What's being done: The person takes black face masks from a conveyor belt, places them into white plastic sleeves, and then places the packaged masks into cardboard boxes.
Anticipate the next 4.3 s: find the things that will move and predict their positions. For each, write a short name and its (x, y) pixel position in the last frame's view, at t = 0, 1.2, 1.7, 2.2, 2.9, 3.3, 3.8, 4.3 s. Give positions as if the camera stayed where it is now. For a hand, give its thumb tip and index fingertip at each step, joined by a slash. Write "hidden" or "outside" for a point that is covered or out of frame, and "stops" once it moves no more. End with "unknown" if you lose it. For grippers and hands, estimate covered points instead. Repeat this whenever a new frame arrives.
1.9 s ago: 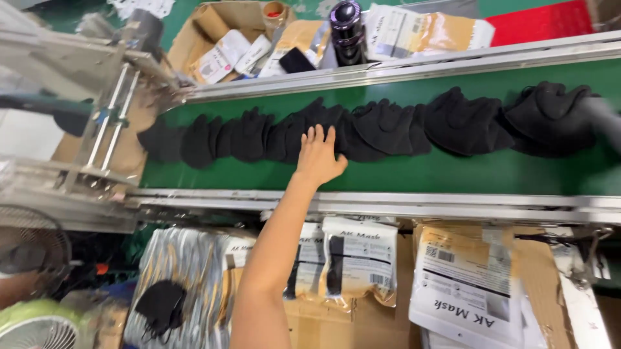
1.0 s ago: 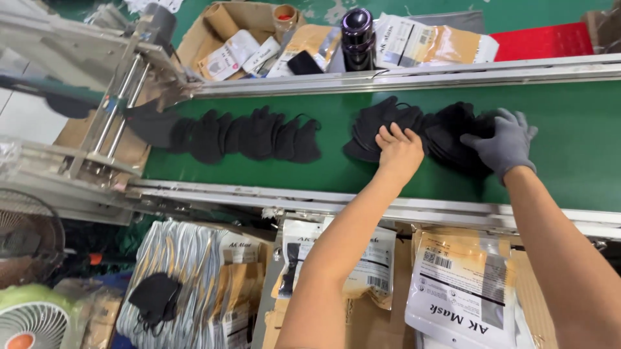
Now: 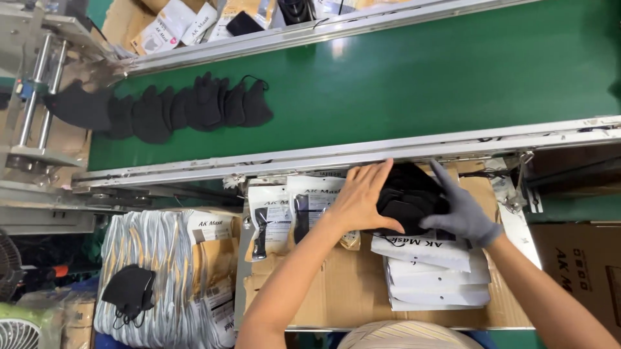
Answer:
stack of black masks: (409, 197) (468, 170) (429, 171) (415, 198) (425, 207) (454, 184) (463, 231) (453, 217)
single black mask: (256, 104) (317, 88) hidden hidden hidden hidden hidden hidden
white AK Mask sleeve: (423, 246) (423, 246) (423, 246) (423, 246) (396, 218) (415, 214) (408, 188) (424, 211)
left hand: (405, 235)/(392, 158) (323, 118)/(323, 110) (420, 195)/(426, 188) (395, 209)/(400, 162) (405, 255)/(407, 252) (410, 250)/(412, 242) (431, 220)/(431, 215) (437, 244)/(438, 216)
right hand: (418, 226)/(429, 163) (468, 186)/(474, 163) (423, 208)/(448, 158) (404, 217)/(412, 170) (427, 234)/(420, 202) (460, 208)/(456, 169) (448, 240)/(443, 227) (431, 237)/(423, 230)

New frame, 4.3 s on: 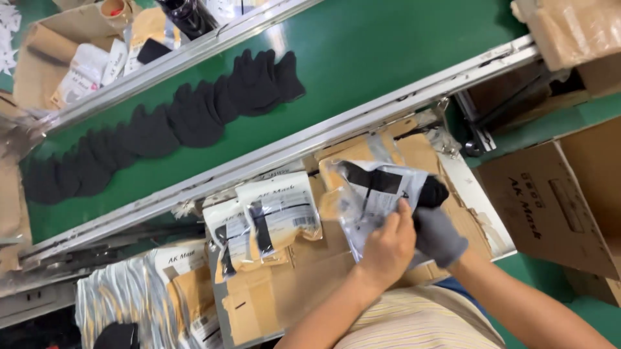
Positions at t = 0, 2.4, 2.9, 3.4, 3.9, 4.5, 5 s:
white AK Mask sleeve: (374, 202) (245, 239) stops
stack of black masks: hidden (299, 94) (303, 87) (325, 92) (384, 163) (378, 186) (402, 172)
left hand: (408, 224)/(402, 197) (249, 145)/(236, 110) (264, 115)/(254, 83) (293, 103)/(280, 73) (376, 193)/(325, 131) (376, 222)/(355, 151) (388, 238)/(385, 210)

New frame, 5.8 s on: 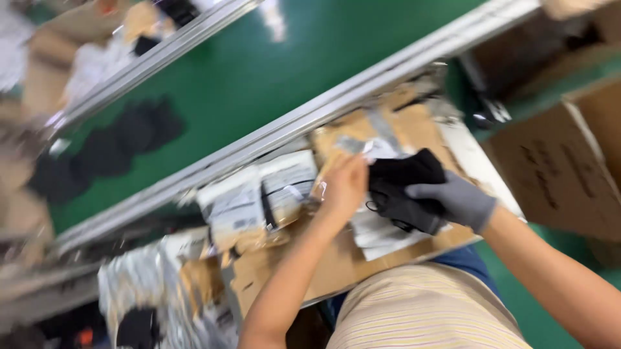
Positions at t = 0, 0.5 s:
stack of black masks: (406, 189) (441, 176)
white AK Mask sleeve: (349, 170) (357, 185)
left hand: (365, 172)/(365, 164) (414, 201)/(408, 172)
right hand: (409, 193)/(402, 180) (426, 193)/(416, 180)

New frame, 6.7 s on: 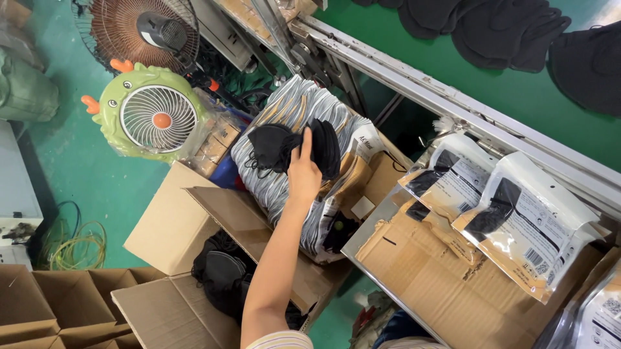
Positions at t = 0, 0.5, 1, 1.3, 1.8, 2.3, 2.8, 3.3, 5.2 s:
small bundle of black masks: (320, 148) (319, 146) (299, 150) stops
few black masks: hidden hidden hidden (268, 96) outside outside hidden hidden hidden
left hand: (310, 160)/(306, 132) (325, 155)/(313, 145) (298, 145)/(289, 148) (276, 107)/(264, 106) outside outside outside outside outside

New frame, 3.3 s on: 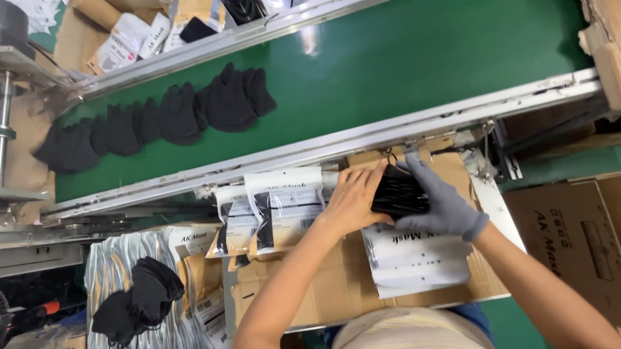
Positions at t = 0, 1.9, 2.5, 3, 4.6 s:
stack of black masks: (400, 192) (452, 219) (434, 229) (426, 278) hidden
white AK Mask sleeve: (412, 238) (398, 201) (369, 210) (391, 294) (246, 224)
left hand: (391, 226)/(379, 156) (434, 239)/(437, 228) (418, 230)/(416, 205) (410, 259)/(413, 252) (213, 124)/(203, 106)
right hand: (401, 224)/(407, 160) (452, 209)/(436, 191) (428, 230)/(418, 220) (419, 291)/(406, 278) unknown

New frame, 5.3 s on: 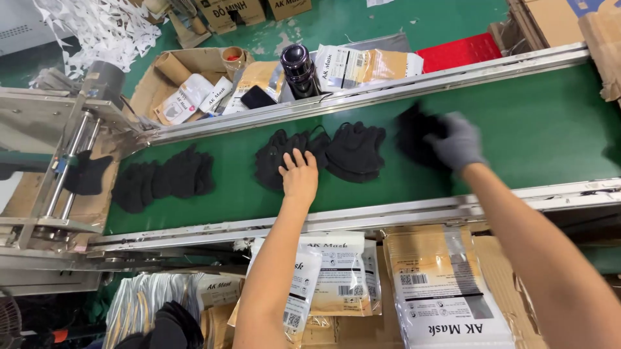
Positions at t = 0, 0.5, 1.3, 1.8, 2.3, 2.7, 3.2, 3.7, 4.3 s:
stack of black masks: (354, 150) (351, 162) (403, 242) (419, 284) (414, 293) (447, 270) (438, 283) (450, 330) (470, 319)
white AK Mask sleeve: (441, 291) (441, 291) (441, 291) (441, 291) (441, 291) (441, 291) (410, 293) (385, 297) (402, 309)
left hand: (310, 171)/(307, 151) (328, 182)/(325, 162) (409, 305)/(373, 243) (416, 330)/(396, 248) (409, 328)/(406, 257) (422, 331)/(420, 304) (433, 340)/(431, 314) (423, 326)/(422, 317) (446, 342)/(449, 308)
right hand: (425, 137)/(435, 121) (382, 166)/(412, 135) (414, 292)/(425, 251) (413, 308)/(427, 244) (414, 324)/(412, 280) (455, 302)/(447, 259) (437, 323)/(426, 275) (467, 338)/(456, 313) (461, 327)/(451, 316)

